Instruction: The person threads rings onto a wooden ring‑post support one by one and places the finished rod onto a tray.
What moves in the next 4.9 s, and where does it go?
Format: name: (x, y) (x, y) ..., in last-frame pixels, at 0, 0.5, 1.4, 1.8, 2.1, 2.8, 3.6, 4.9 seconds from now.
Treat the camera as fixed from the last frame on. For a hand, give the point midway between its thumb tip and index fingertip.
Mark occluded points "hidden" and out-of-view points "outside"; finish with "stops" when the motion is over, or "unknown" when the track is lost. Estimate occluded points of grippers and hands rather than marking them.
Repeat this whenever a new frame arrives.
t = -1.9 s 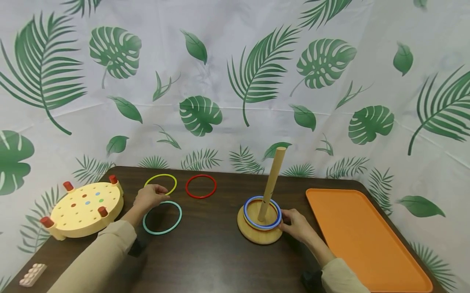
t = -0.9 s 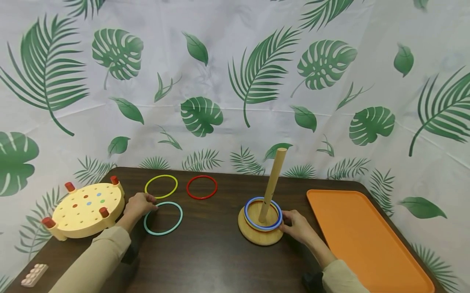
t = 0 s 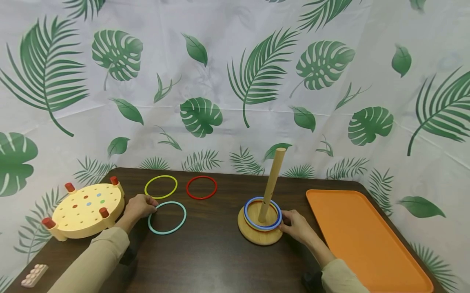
turquoise ring: (167, 218) (174, 216) (211, 176) (231, 162) (247, 158) (276, 157) (270, 185) (261, 211)
left hand: (157, 210) (164, 207) (199, 170) (219, 157) (233, 150) (259, 148) (257, 176) (250, 200)

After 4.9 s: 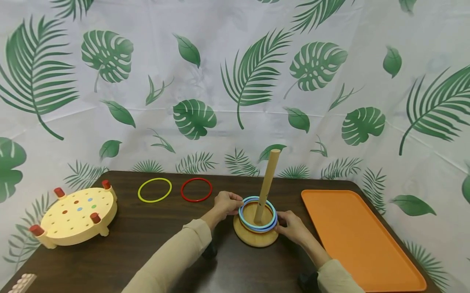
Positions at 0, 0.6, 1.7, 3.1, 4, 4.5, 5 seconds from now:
red ring: (196, 190) (196, 190) (196, 190) (196, 190) (196, 190) (201, 194) (201, 201)
left hand: (245, 202) (246, 204) (223, 191) (186, 188) (185, 191) (187, 193) (190, 194)

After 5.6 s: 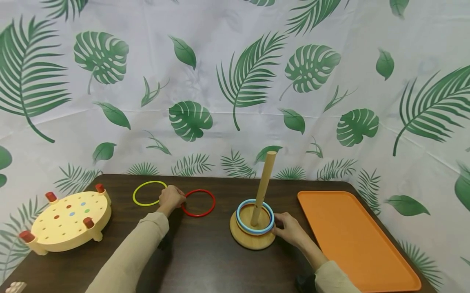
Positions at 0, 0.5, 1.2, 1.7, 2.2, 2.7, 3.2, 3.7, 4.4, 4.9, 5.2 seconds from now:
red ring: (198, 203) (201, 199) (212, 177) (230, 163) (253, 159) (266, 170) (259, 191) (256, 202) (256, 209) stops
left hand: (186, 200) (187, 195) (200, 176) (217, 163) (237, 156) (250, 164) (245, 185) (241, 196) (242, 201) stops

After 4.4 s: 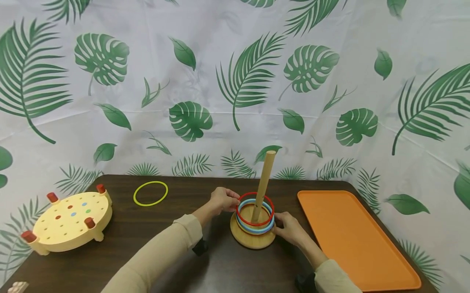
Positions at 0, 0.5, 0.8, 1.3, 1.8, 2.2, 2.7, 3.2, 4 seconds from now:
left hand: (242, 201) (241, 203) (242, 204) (242, 205) (242, 207) (241, 205) (216, 196) (163, 189) (138, 199)

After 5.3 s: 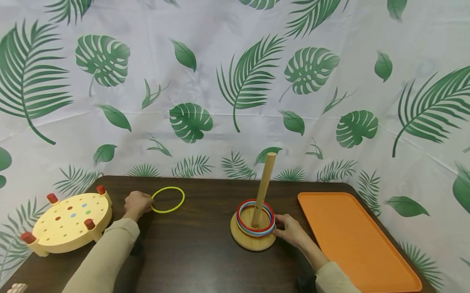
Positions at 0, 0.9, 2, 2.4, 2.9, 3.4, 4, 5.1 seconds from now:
yellow ring: (167, 199) (213, 169) (259, 160) (268, 168) (259, 201) (257, 210) (256, 214) (256, 215)
left hand: (153, 202) (200, 170) (244, 157) (252, 164) (245, 195) (243, 202) (243, 204) (251, 200)

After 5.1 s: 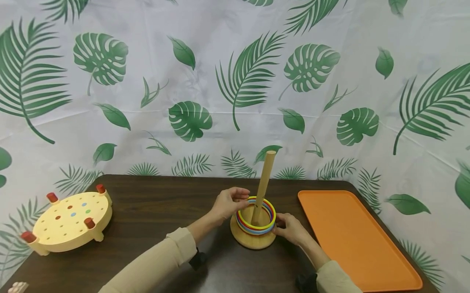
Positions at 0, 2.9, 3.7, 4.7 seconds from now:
turquoise ring: (256, 216) (247, 208) (242, 203) (232, 209)
red ring: (256, 214) (247, 205) (242, 201) (232, 207)
yellow ring: (256, 212) (247, 203) (242, 199) (232, 205)
wooden ring post with round base: (257, 213) (246, 203) (241, 199) (233, 205)
orange tray: (352, 236) hidden (248, 221) (231, 220)
left hand: (251, 198) (250, 194) (246, 189) (238, 196)

